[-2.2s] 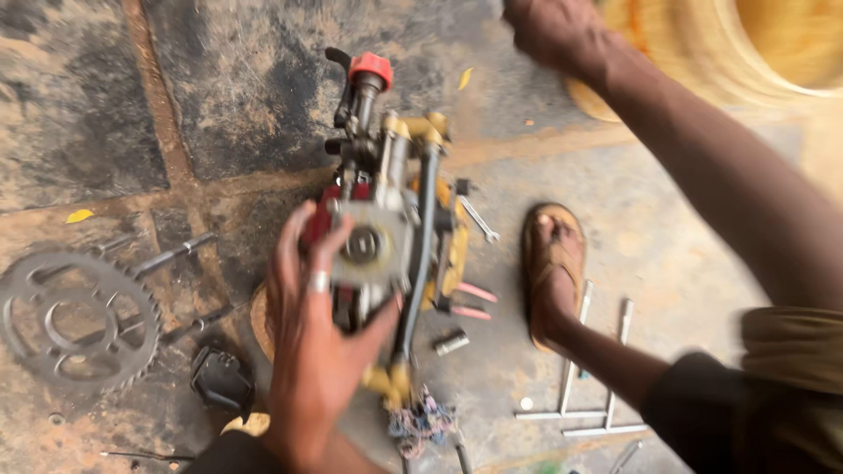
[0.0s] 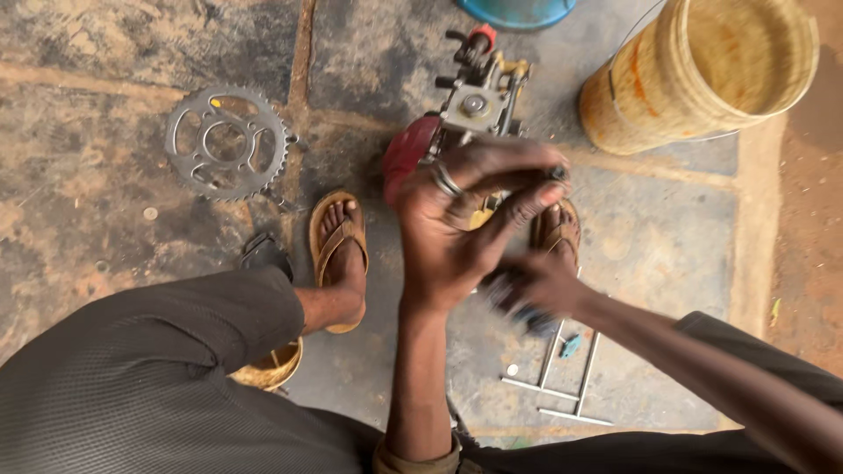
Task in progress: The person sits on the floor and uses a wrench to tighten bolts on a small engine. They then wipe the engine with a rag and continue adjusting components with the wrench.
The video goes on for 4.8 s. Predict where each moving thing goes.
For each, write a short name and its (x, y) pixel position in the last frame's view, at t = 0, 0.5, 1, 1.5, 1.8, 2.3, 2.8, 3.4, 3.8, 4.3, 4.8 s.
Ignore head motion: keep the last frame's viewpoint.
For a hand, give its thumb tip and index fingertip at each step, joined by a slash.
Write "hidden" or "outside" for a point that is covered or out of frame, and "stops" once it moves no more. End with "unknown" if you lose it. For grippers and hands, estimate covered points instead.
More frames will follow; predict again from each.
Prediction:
multicolored cotton waste rag: (524, 305) (626, 257) (726, 259) (609, 288) (610, 270) (664, 265) (581, 311) (557, 310) (559, 317) (627, 258) (576, 286)
small metal bolt: (557, 172) (580, 235) (599, 286) hidden hidden hidden (537, 266) (544, 288) (548, 282) (544, 281) hidden
left hand: (553, 182)/(549, 161) (611, 288)/(626, 258) (589, 296)/(588, 279) (574, 287)/(585, 261) (597, 285)/(591, 248) (582, 270)/(578, 228) (533, 282)/(531, 259) (532, 304)/(525, 280) (535, 296)/(531, 276) (543, 292)/(531, 275) (567, 302)/(558, 281)
right hand: (524, 298)/(501, 282) (642, 287)/(648, 257) (750, 248)/(770, 197) (627, 300)/(618, 265) (623, 260)/(630, 236) (671, 249)/(708, 224) (589, 286)/(603, 253) (568, 307)/(565, 269) (574, 299)/(572, 269) (670, 236)/(655, 212) (597, 304)/(587, 278)

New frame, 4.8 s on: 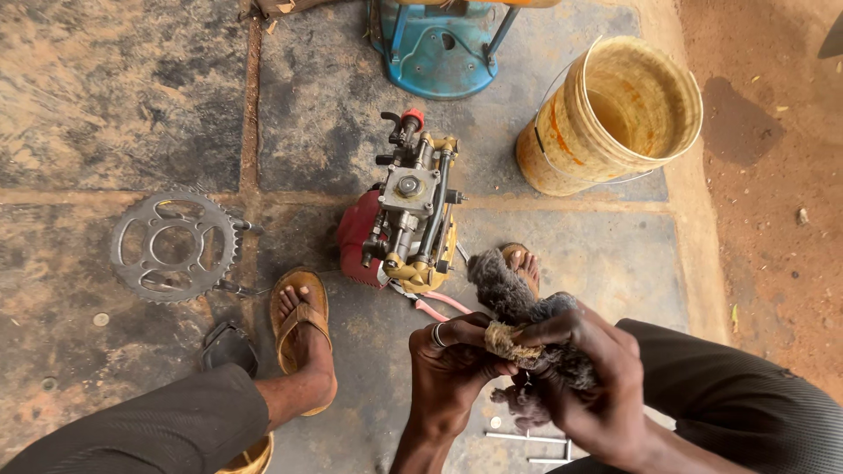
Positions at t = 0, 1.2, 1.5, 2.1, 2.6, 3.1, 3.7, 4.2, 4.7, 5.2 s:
small engine with sprayer pump: (404, 211) (404, 211) (404, 211) (404, 211) (404, 211) (395, 192) (393, 203) (388, 211) (388, 211) (397, 217)
multicolored cotton waste rag: (533, 336) (511, 322) (516, 324) (484, 380) (413, 341) (413, 341) (413, 341) (413, 341) (405, 340) (387, 367)
small metal bolt: hidden hidden hidden (469, 307) (441, 248) (426, 214) (438, 212) (404, 260) hidden hidden
left hand: (515, 363)/(503, 343) (487, 340)/(478, 327) (480, 329)/(467, 318) (457, 315)/(453, 296) (438, 287)/(436, 274) (407, 251)/(379, 228) (398, 262)/(377, 234) (390, 294)/(393, 247) (367, 249)/(369, 233) (394, 237)/(380, 233)
right hand: (542, 361)/(526, 339) (501, 383)/(506, 329) (500, 366)/(501, 321) (472, 369)/(466, 342) (510, 307)/(505, 282) (431, 224)/(430, 212) (436, 217)/(433, 212) (426, 249)/(426, 246) (369, 358)/(362, 357) (371, 361)/(355, 360)

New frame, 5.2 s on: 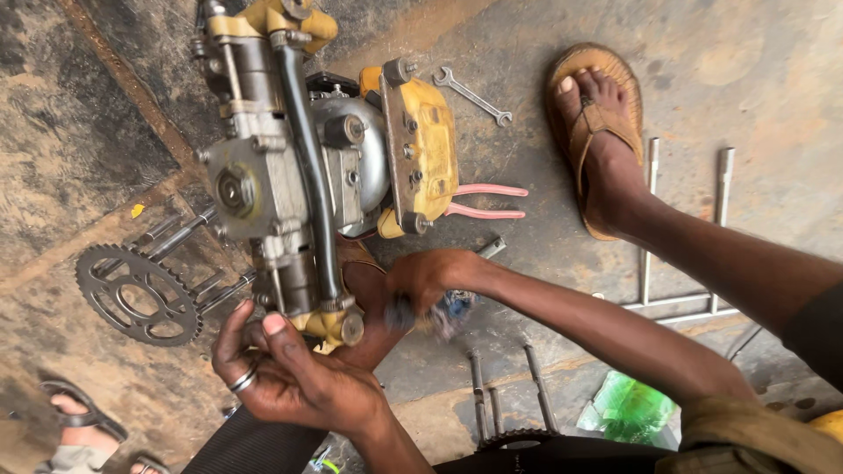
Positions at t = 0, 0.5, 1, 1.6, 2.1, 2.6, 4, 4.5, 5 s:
small engine with sprayer pump: (316, 178) (345, 197) (332, 213) (330, 217) (333, 206) (324, 196) (300, 170) stops
multicolored cotton waste rag: (441, 305) (449, 218) (465, 187) (445, 202) (442, 202) (424, 196) (383, 248) (387, 240) (417, 227)
left hand: (271, 327)/(255, 317) (280, 307)/(249, 296) (274, 317)/(235, 301) (274, 307)/(242, 298) (284, 292)/(252, 282) (279, 271)/(240, 255) (243, 283)/(203, 269) stops
right hand: (418, 307)/(404, 304) (442, 218)/(415, 181) (454, 196)/(439, 167) (403, 243)/(395, 224) (400, 245)/(394, 230) (390, 217)/(389, 196) (356, 209)/(349, 206) (359, 211)/(346, 201) (380, 202)/(350, 195)

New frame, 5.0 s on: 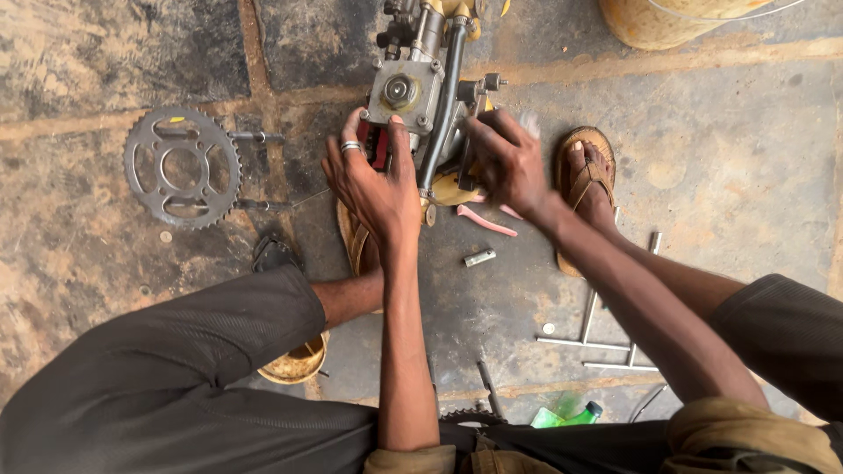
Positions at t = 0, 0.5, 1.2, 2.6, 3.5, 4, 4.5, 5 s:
small engine with sprayer pump: (419, 105) (420, 112) (419, 111) (422, 116) (418, 123) (429, 118) (428, 114) (424, 114)
multicolored cotton waste rag: (501, 151) (485, 161) (480, 159) (488, 166) (495, 162) stops
T-handle key with teal grip: (616, 289) (616, 289) (616, 289) (616, 289) (611, 299) (620, 290) (669, 309) (575, 204)
left hand: (396, 125)/(361, 115) (396, 132)/(362, 122) (415, 137)/(367, 110) (451, 143)/(372, 97) (448, 143)/(367, 103) (454, 146)/(375, 104) (454, 154)/(372, 114) (449, 157)/(365, 120)
right hand: (474, 136)/(463, 120) (466, 135)/(462, 130) (468, 139)/(465, 132) (469, 128)/(481, 107) (615, 222)/(611, 205) (649, 300)/(654, 290) (678, 320)/(683, 319) (592, 205)/(584, 192)

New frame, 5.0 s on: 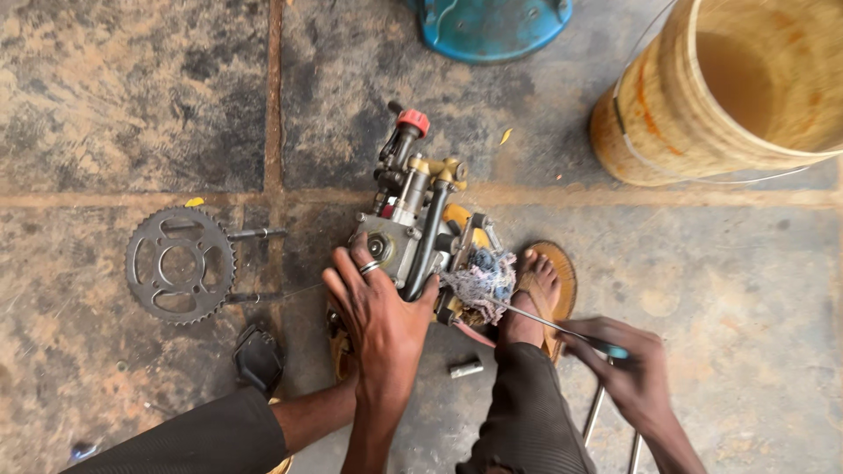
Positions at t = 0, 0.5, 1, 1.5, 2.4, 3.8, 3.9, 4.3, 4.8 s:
small engine with sprayer pump: (415, 241) (415, 227) (419, 230) (418, 222) (424, 224) (435, 221) (433, 220) (442, 220) (446, 216)
T-handle key with teal grip: (560, 328) (509, 294) (491, 294) (505, 292) (515, 285) (502, 282) (512, 282) (497, 268) (589, 270)
left hand: (435, 282)/(358, 242) (434, 276)/(364, 233) (436, 283)/(369, 233) (434, 274)/(369, 228) (438, 276)/(376, 228) (448, 270)/(382, 222) (447, 269)/(380, 221) (454, 263)/(391, 218) (455, 256)/(397, 216)
right hand: (573, 342)/(566, 326) (520, 305)/(510, 292) (495, 307)/(481, 284) (531, 315)/(504, 280) (521, 294)/(506, 285) (522, 303)/(506, 273) (517, 295)/(501, 275) (544, 308)/(498, 263) (598, 301)/(582, 267)

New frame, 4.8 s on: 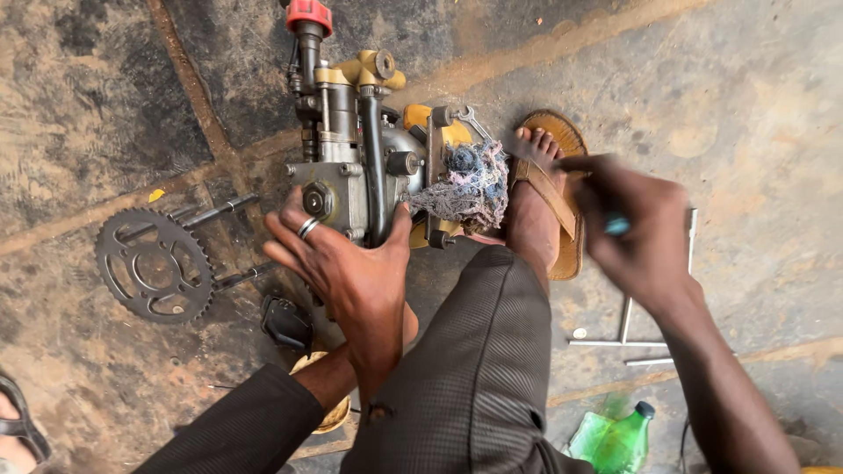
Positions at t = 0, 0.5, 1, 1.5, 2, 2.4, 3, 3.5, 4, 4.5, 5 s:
small engine with sprayer pump: (369, 178) (357, 195) (357, 189) (375, 192) (378, 197) (377, 220) (325, 332) (325, 332) (358, 251) (355, 229) (352, 227)
multicolored cotton waste rag: (466, 187) (466, 187) (468, 171) (505, 199) (640, 291) (621, 282) (611, 359) stops
small metal bolt: hidden hidden hidden hidden hidden hidden (458, 389) (467, 441) (466, 247) (423, 221) (412, 218)
T-handle key with teal grip: (569, 182) (615, 197) (622, 210) stops
left hand: (399, 220)/(311, 201) (401, 234)/(295, 209) (400, 238)/(300, 206) (400, 234)/(299, 200) (388, 237)/(298, 196) (339, 226)/(290, 197) (467, 397)/(441, 377) (453, 455)/(442, 460) (392, 250)/(309, 191) (390, 251)/(318, 186) (392, 246)/(321, 182)
right hand: (589, 216)/(561, 179) (577, 234)/(582, 196) (408, 236)/(411, 212) (547, 198)/(548, 192) (702, 300)/(697, 292) (678, 294)/(668, 291) (657, 387)/(655, 370) (485, 433)/(477, 416) (481, 260)/(468, 246) (434, 230)/(427, 216) (424, 229)/(417, 216)

